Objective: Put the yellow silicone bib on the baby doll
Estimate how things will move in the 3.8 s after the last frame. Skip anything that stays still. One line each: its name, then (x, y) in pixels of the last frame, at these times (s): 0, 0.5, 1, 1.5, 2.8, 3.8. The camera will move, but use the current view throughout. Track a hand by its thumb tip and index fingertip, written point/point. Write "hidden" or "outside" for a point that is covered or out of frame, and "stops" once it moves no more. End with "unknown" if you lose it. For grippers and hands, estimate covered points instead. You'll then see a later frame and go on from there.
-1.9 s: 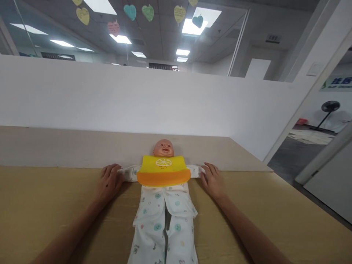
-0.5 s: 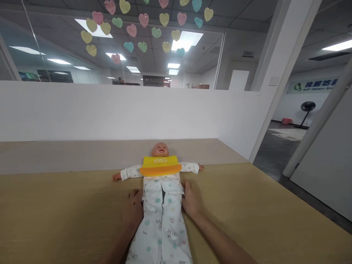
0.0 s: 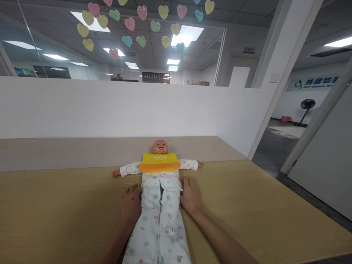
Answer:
left hand: (137, 195)/(141, 192) (136, 193)/(140, 193) (135, 197)/(138, 193) (139, 195)/(137, 189) (140, 194)/(137, 186) (130, 226)/(126, 242)
right hand: (182, 192)/(181, 180) (181, 192)/(181, 180) (182, 193)/(181, 182) (178, 193)/(181, 182) (180, 192)/(183, 180) (185, 191)/(185, 192)

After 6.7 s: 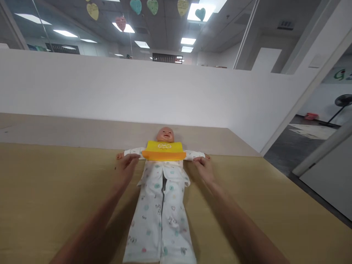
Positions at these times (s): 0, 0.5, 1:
left hand: (137, 159)/(140, 158) (150, 134)/(152, 137) (154, 135)/(158, 136)
right hand: (195, 162)/(193, 162) (181, 137)/(177, 140) (178, 137)/(175, 138)

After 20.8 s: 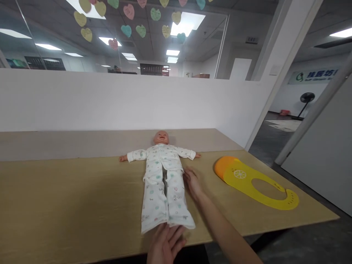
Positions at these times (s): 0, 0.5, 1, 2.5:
right hand: (186, 172)/(186, 169) (190, 188)/(186, 185) (189, 188)/(185, 187) (181, 202)/(176, 195)

